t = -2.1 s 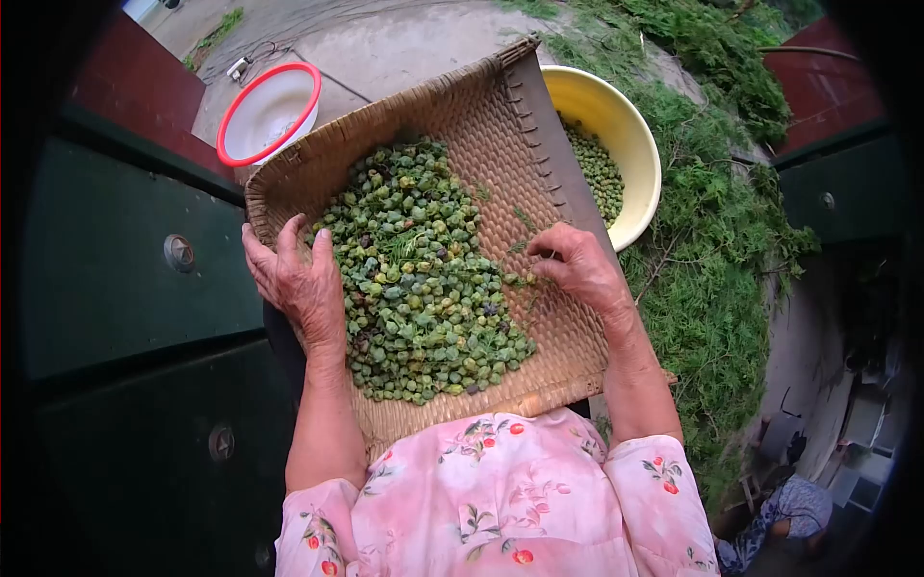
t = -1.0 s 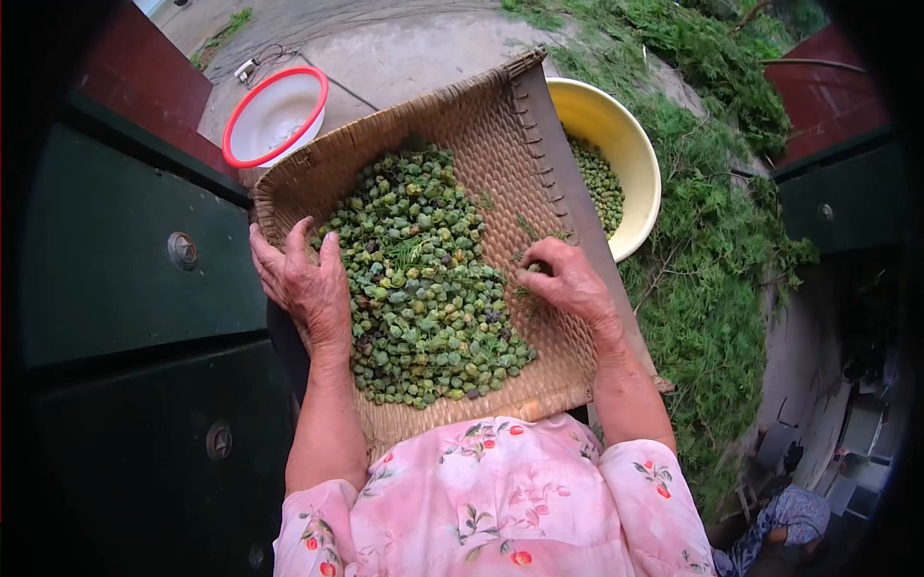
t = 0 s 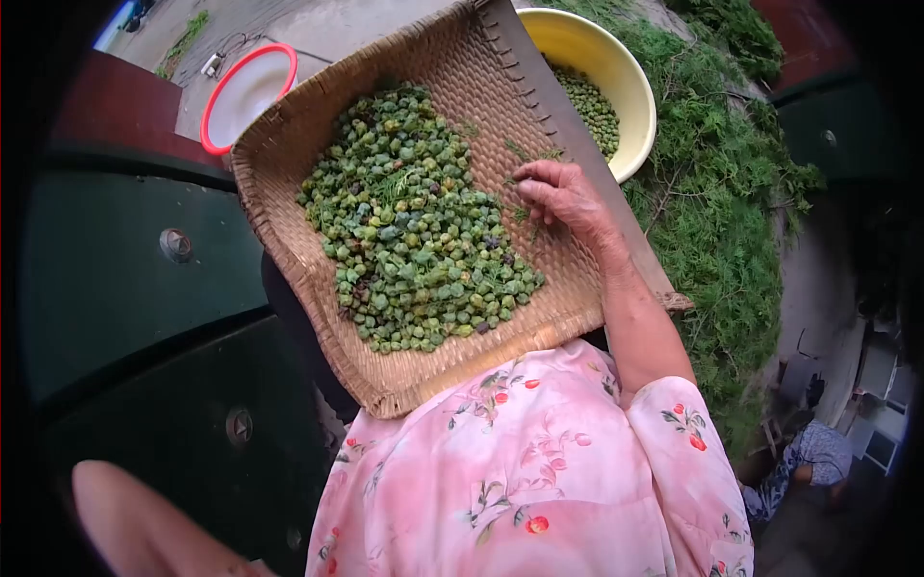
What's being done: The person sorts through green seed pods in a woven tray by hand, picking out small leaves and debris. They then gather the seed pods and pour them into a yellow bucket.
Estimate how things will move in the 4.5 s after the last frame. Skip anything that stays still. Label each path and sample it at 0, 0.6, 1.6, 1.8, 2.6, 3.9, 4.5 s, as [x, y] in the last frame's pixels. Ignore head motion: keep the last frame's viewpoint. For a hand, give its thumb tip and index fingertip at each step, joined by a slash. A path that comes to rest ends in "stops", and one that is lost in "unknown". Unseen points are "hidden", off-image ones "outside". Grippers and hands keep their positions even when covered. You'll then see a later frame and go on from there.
right hand: [524, 183]/[518, 178] [528, 175]/[520, 170] [530, 175]/[522, 170] [529, 175]/[521, 171] [516, 171]/[504, 155] [506, 187]/[506, 172] [525, 177]/[520, 160]

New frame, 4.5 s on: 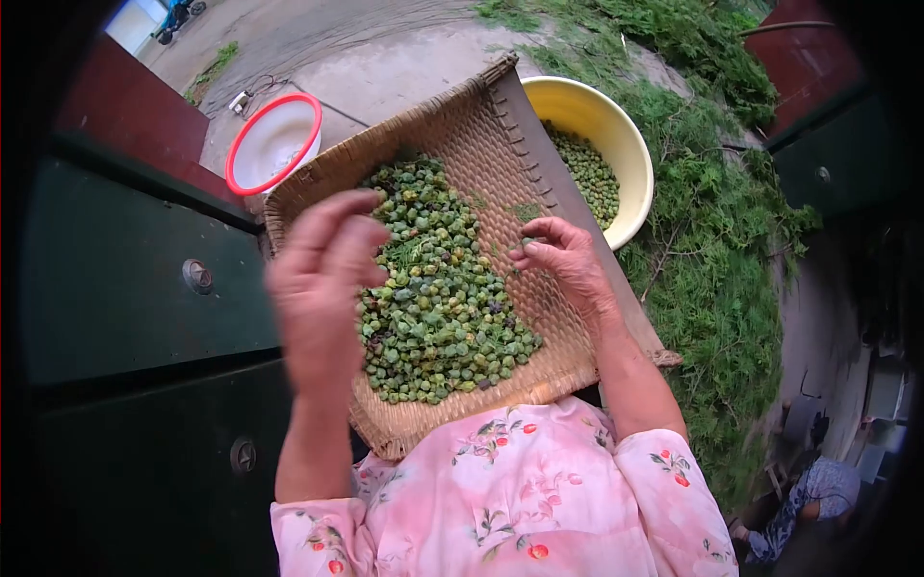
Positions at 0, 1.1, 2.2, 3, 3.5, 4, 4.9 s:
left hand: [366, 247]/[374, 211] [468, 254]/[472, 246] [493, 278]/[493, 276] unknown
right hand: [526, 249]/[521, 233] [518, 272]/[525, 256] [524, 243]/[525, 235] [503, 252]/[500, 235] [490, 260]/[487, 244] [523, 227]/[516, 227] [614, 181]/[610, 176]

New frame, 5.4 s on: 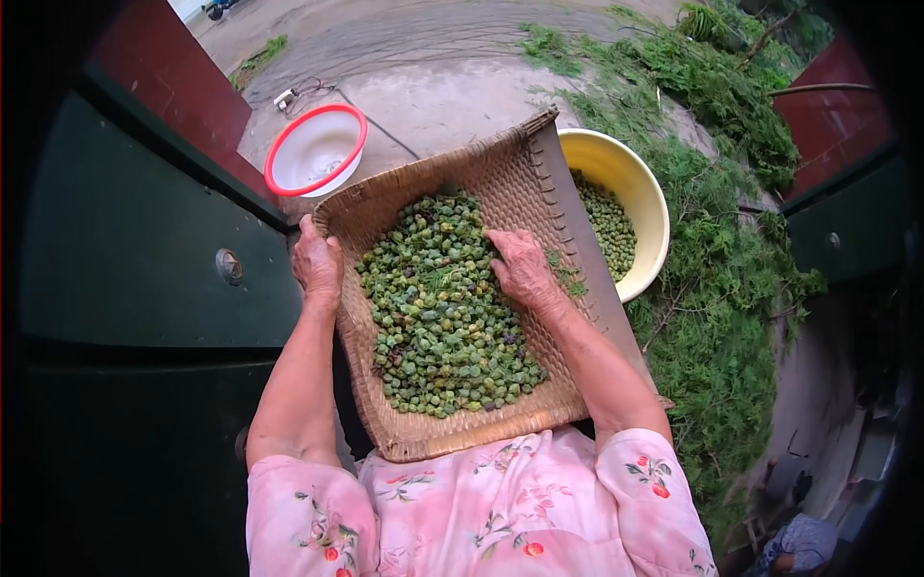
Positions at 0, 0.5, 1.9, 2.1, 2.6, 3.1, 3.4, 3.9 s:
right hand: [498, 262]/[492, 240] [565, 264]/[562, 251] [536, 292]/[540, 281] [541, 276]/[542, 270] [553, 265]/[547, 265] [530, 274]/[530, 263] [518, 267]/[514, 248] [515, 265]/[515, 254]

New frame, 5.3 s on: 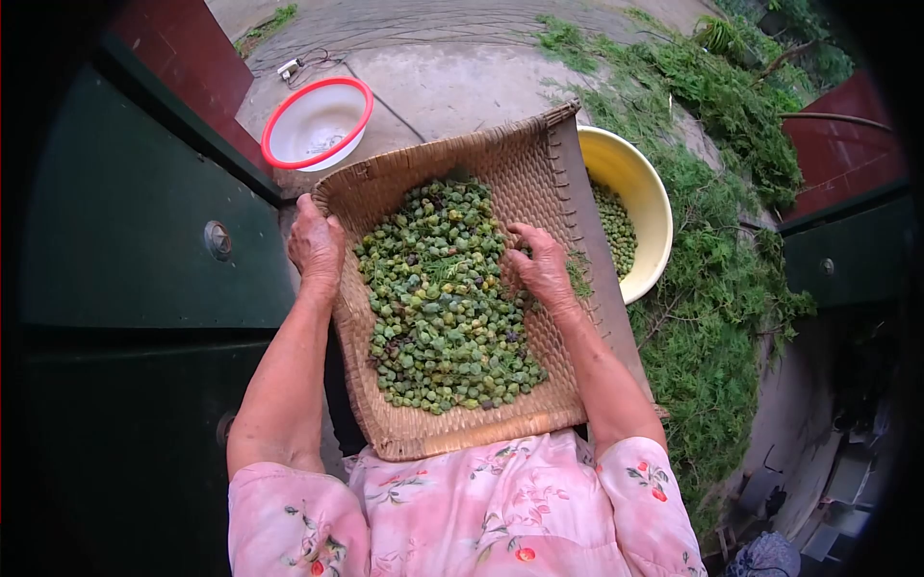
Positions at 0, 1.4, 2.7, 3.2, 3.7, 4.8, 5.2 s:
right hand: [512, 253]/[514, 231] [628, 225]/[634, 202] [537, 299]/[535, 289] [573, 273]/[575, 262] [528, 330]/[517, 321] [527, 279]/[526, 270] [528, 276]/[523, 263]

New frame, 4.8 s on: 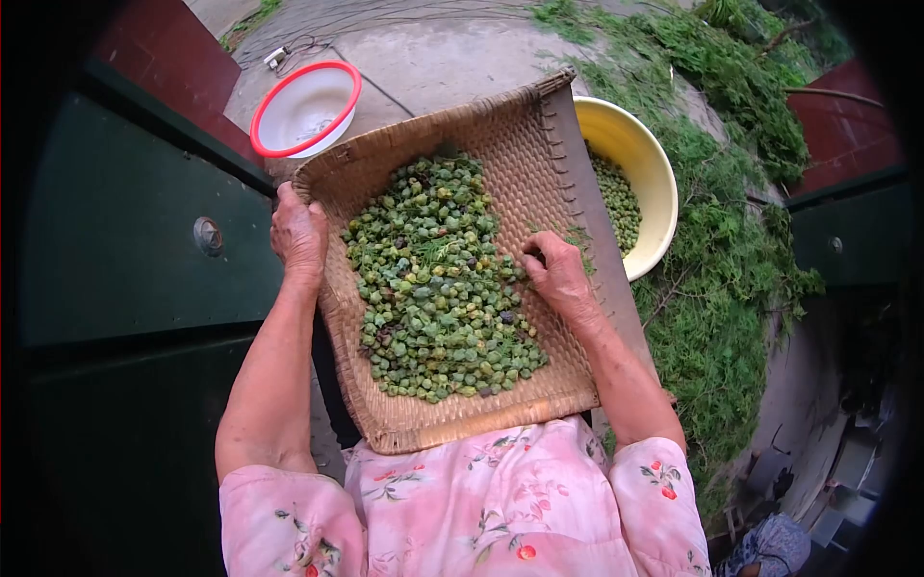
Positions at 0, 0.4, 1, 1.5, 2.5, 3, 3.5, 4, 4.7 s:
right hand: [524, 258]/[523, 248] [524, 254]/[519, 241] [537, 289]/[537, 269] [531, 275]/[531, 258] [525, 278]/[524, 270] [583, 237]/[586, 228] [539, 291]/[534, 269] [514, 312]/[511, 286] [526, 303]/[520, 285]

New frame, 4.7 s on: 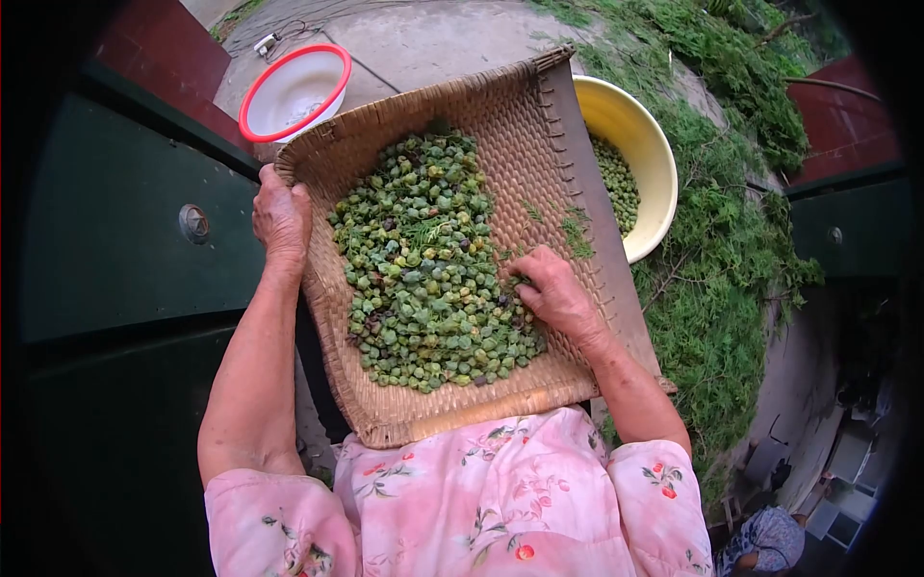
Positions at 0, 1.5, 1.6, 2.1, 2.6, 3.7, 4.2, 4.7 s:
right hand: [523, 287]/[517, 268] [538, 239]/[534, 226] [533, 258]/[530, 242] [592, 228]/[595, 205] [533, 333]/[519, 326] [541, 238]/[541, 223] [563, 216]/[559, 203] [532, 249]/[527, 234]

